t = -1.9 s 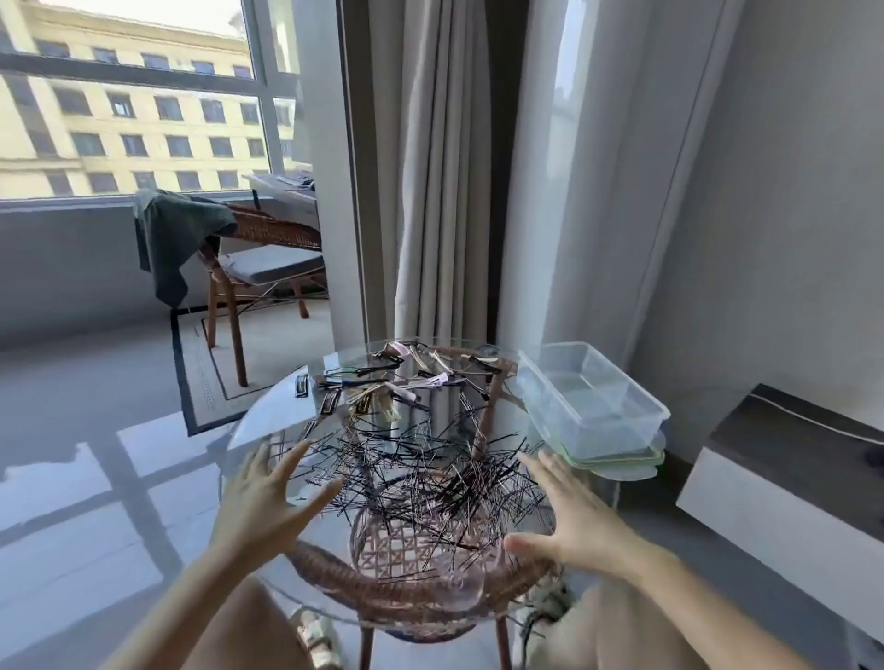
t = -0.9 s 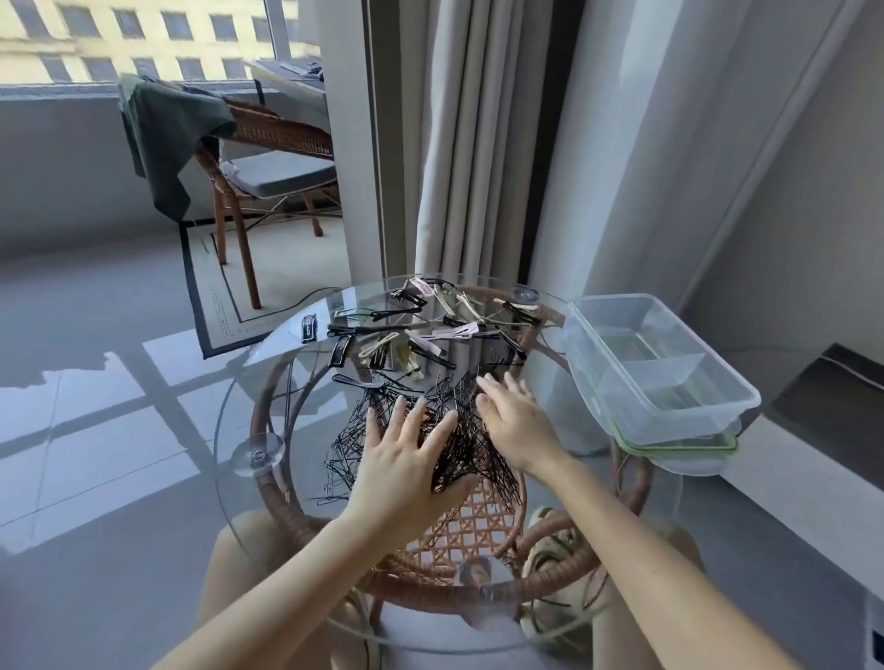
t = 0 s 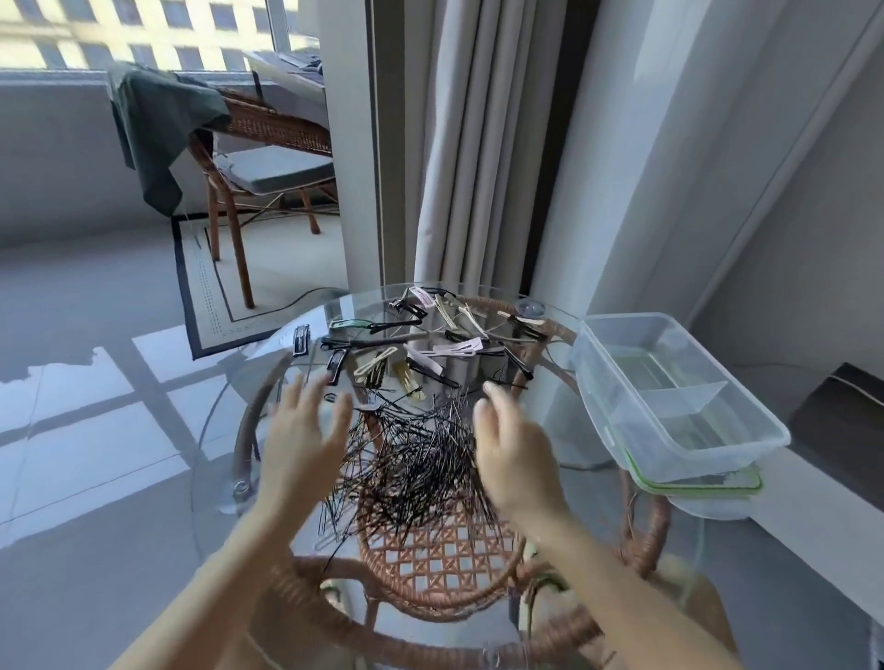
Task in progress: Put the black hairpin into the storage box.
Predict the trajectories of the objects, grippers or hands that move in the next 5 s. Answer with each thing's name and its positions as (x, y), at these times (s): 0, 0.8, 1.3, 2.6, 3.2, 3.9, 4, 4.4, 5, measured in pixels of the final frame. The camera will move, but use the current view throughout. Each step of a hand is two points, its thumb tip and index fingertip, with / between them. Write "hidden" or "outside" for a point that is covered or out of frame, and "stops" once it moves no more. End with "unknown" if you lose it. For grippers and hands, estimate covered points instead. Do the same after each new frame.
clear plastic storage box: (677, 398) (677, 398) (677, 398) (677, 398) (672, 388) (565, 368) (567, 369) (565, 377) (565, 377)
pile of assorted hair clips: (418, 343) (417, 359) (415, 386) (409, 360) (408, 378) stops
left hand: (351, 393)/(332, 367) (415, 345)/(413, 330) (401, 276)/(402, 275) (408, 338)/(396, 330) (550, 483)/(544, 432) (485, 416)/(489, 398) (455, 414)/(455, 388) (416, 597)/(399, 457) (392, 496)/(399, 493)
right hand: (474, 398)/(480, 373) (430, 353)/(423, 341) (445, 276)/(444, 275) (418, 344)/(419, 334) (651, 424)/(648, 398) (542, 413)/(539, 392) (530, 427)/(545, 398) (427, 554)/(467, 437) (487, 468)/(469, 459)

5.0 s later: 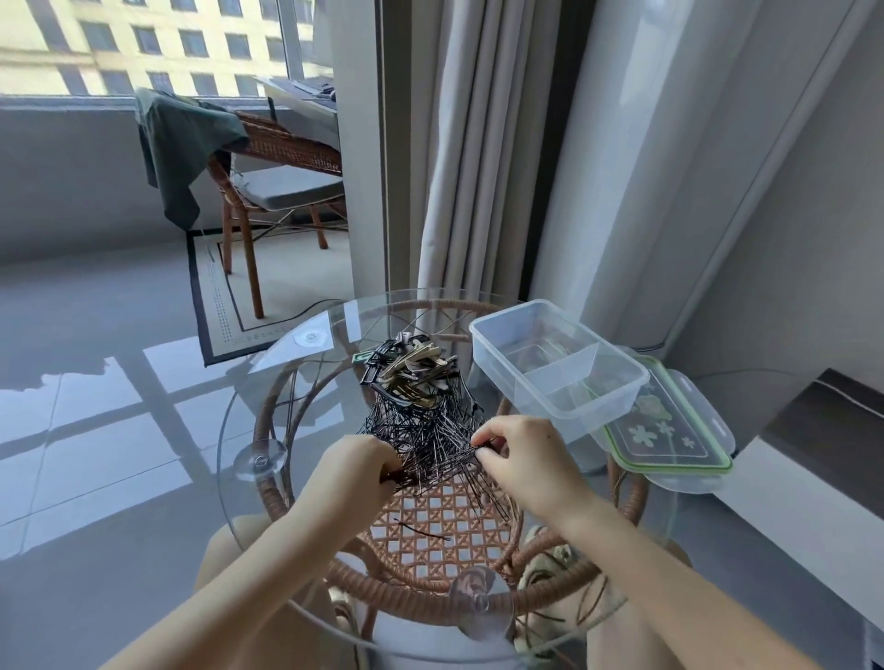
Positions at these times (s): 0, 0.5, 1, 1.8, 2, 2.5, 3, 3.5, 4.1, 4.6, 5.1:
small bunch of black hairpins: (467, 453) (546, 369) (556, 399) (563, 398) (563, 398) (563, 398) hidden hidden hidden hidden hidden
small bunch of black hairpins: (401, 470) (388, 468) (387, 454) (550, 353) (582, 361) (563, 393) hidden hidden hidden hidden hidden
small bunch of black hairpins: hidden hidden hidden hidden hidden hidden hidden hidden (451, 452) (539, 374) (552, 395)
left hand: (395, 469)/(402, 468) (371, 461)/(363, 477) (377, 450)/(367, 464) (526, 352)/(535, 359) (562, 353)/(565, 364) (548, 368)/(556, 351) (387, 493)/(388, 415) (424, 528)/(394, 413) (408, 464)/(414, 423) (385, 475)/(409, 431) (417, 465)/(395, 441)
right hand: (480, 442)/(465, 435) (575, 364)/(562, 362) (563, 391)/(558, 386) (577, 485)/(560, 462) (557, 518)/(549, 503) (547, 488)/(553, 490) (588, 362)/(586, 360) (421, 545)/(462, 420) (456, 451)/(447, 435) (557, 376)/(550, 369) (558, 391)/(546, 387)

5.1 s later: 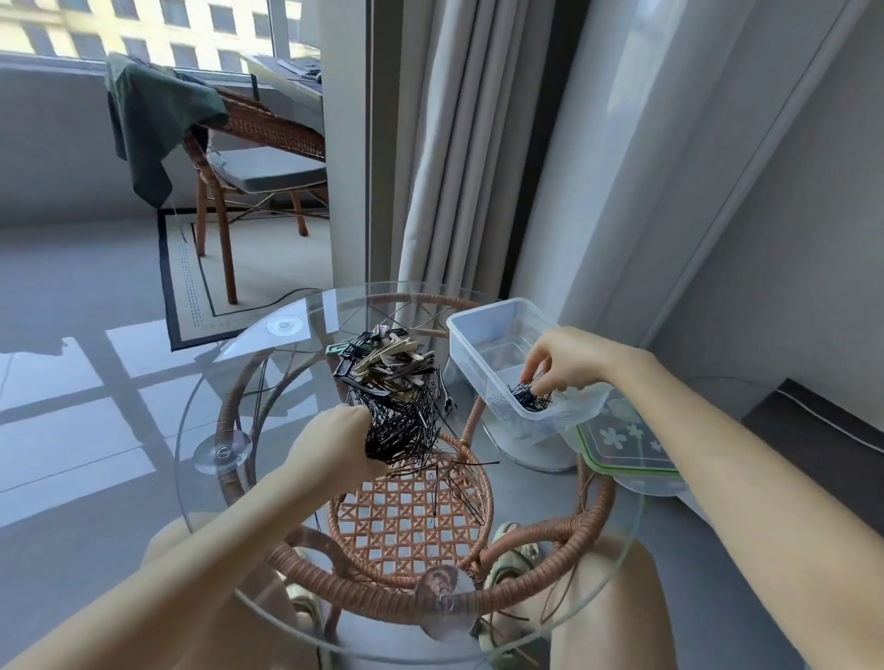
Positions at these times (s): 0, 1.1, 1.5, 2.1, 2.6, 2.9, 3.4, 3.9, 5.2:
pile of black hairpins: (403, 430) (403, 430) (403, 430) (403, 430) (403, 430) (403, 430) (403, 430) (392, 448) (369, 458)
small bunch of black hairpins: (377, 442) (346, 408) (342, 406) (363, 389) (452, 353) (560, 342) (540, 399) hidden hidden
small bunch of black hairpins: hidden hidden (397, 453) (524, 353) (535, 397) (536, 399) hidden hidden hidden
left hand: (389, 461)/(367, 436) (332, 409)/(331, 421) (337, 405)/(337, 424) (357, 392)/(361, 392) (436, 362)/(444, 360) (544, 345)/(547, 344) (507, 361)/(510, 349) (394, 504)/(364, 405) (362, 475)/(363, 413)
right hand: (533, 391)/(522, 386) (389, 450)/(399, 428) (447, 472)/(429, 485) (546, 350)/(541, 348) (552, 393)/(537, 392) (604, 345)/(590, 340) (561, 406)/(551, 391) (389, 489)/(435, 407) (398, 443)/(394, 427)

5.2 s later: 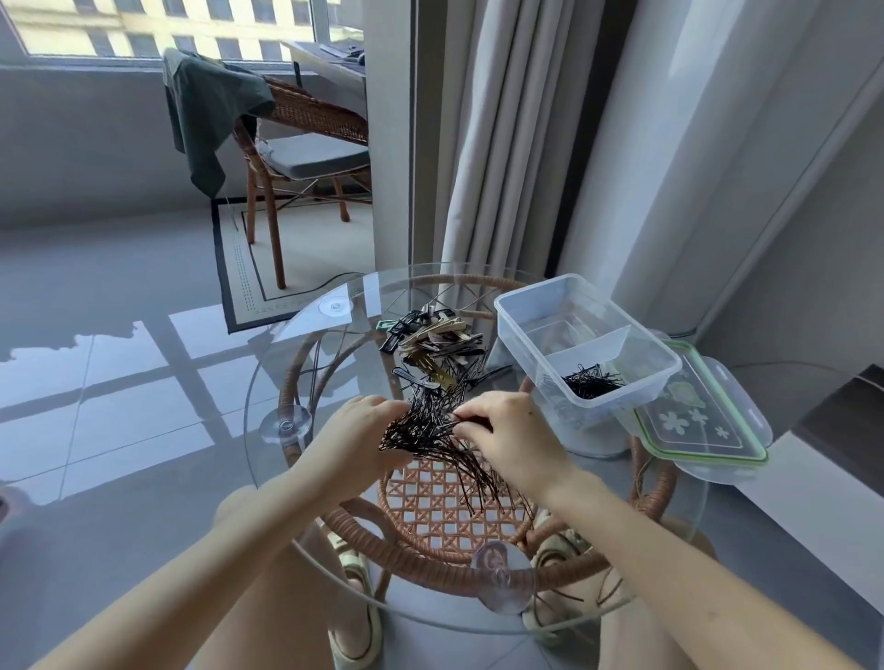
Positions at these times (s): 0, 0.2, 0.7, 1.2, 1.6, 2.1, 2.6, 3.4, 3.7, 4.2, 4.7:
pile of black hairpins: (431, 432) (461, 438) stops
small bunch of black hairpins: (453, 420) (467, 392) (594, 372) hidden hidden hidden hidden hidden hidden hidden hidden
small bunch of black hairpins: (398, 434) (412, 429) (439, 433) (428, 422) (422, 380) (429, 365) (452, 353) (618, 350) (610, 372) hidden hidden
small bunch of black hairpins: hidden hidden hidden hidden hidden (460, 419) (599, 343) (597, 382) hidden hidden hidden
left hand: (415, 451)/(415, 392) (425, 447)/(430, 388) (426, 432)/(452, 417) (424, 417)/(444, 403) (416, 389)/(429, 370) (426, 374)/(435, 356) (446, 363)/(450, 348) (605, 353)/(619, 342) (615, 370)/(626, 350) (442, 451)/(417, 398) (438, 380)/(430, 351)
right hand: (451, 422)/(447, 406) (480, 393)/(477, 380) (586, 371)/(584, 372) (510, 470)/(509, 407) (423, 452)/(458, 411) (475, 417)/(466, 421) (605, 340)/(600, 340) (655, 323)/(643, 338) (674, 324)/(653, 334) (511, 485)/(532, 417) (446, 382)/(447, 361)

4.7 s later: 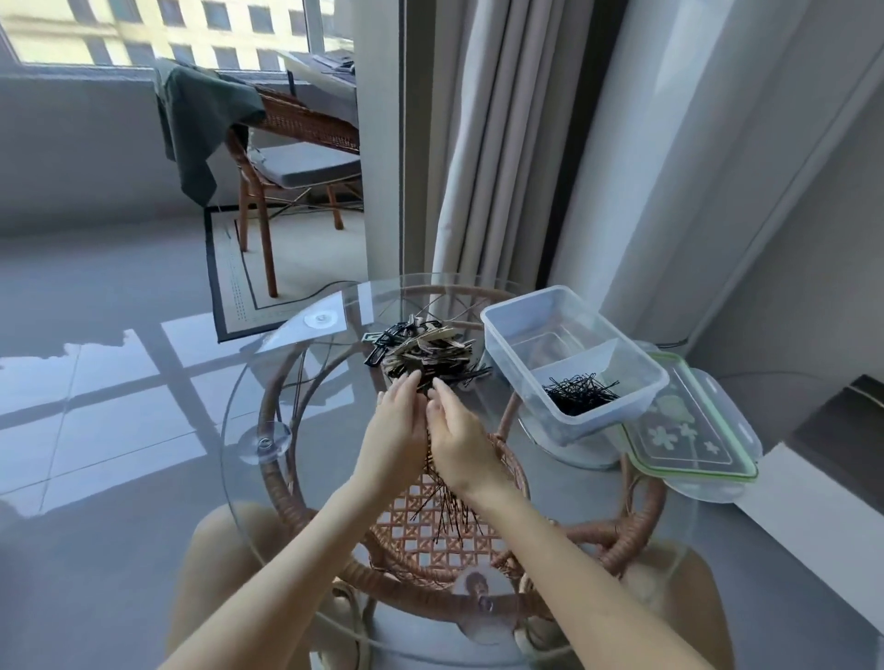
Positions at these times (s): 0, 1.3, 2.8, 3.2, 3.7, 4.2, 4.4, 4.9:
pile of black hairpins: (435, 463) (412, 451) (452, 446) (443, 439) stops
small bunch of black hairpins: hidden hidden hidden (449, 439) (458, 445) (591, 361) (577, 388) hidden
small bunch of black hairpins: hidden hidden hidden hidden (424, 433) (443, 414) (443, 414) (552, 333)
left hand: (421, 395)/(414, 365) (351, 423)/(379, 407) (444, 453)/(456, 421) (443, 443)/(452, 424) (429, 444)/(444, 419) (434, 428)/(441, 426) (439, 426)/(448, 425) (557, 343)/(551, 342)
right hand: (429, 398)/(431, 375) (410, 406)/(413, 405) (436, 490)/(460, 428) (447, 439)/(451, 425) (498, 429)/(470, 436) (606, 358)/(610, 361) (588, 389)/(592, 389) (653, 348)/(642, 351)

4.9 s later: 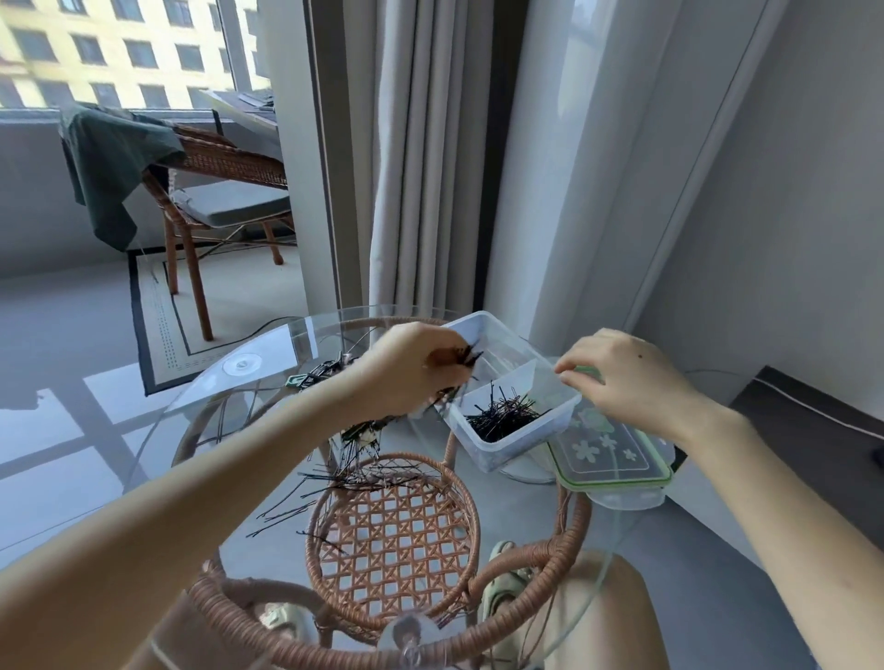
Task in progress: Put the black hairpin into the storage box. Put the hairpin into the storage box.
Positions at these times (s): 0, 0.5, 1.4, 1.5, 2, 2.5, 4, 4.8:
pile of assorted hair clips: (329, 380) (329, 380) (329, 380) (329, 384) (342, 400) (323, 461) (270, 485) (270, 485)
small bunch of black hairpins: (463, 362) (512, 409) hidden hidden hidden hidden hidden hidden
bunch of dark hair clips: hidden hidden hidden hidden hidden (309, 440) (331, 459) (294, 370)
bunch of beige hair clips: hidden hidden hidden hidden hidden (346, 462) hidden (439, 375)
left hand: (468, 372)/(464, 370) (504, 392)/(513, 387) (336, 453)/(305, 381) (319, 410)/(297, 358) (336, 357)/(349, 351) (338, 433)/(345, 410) (337, 474)/(347, 449) (311, 372)/(312, 375)
right hand: (561, 367)/(553, 370) (573, 371)/(563, 378) (357, 409)/(373, 383) (368, 395)/(377, 376) (345, 358)/(352, 354) (326, 489)/(337, 420) (391, 379)/(389, 354) (348, 450)/(325, 427)

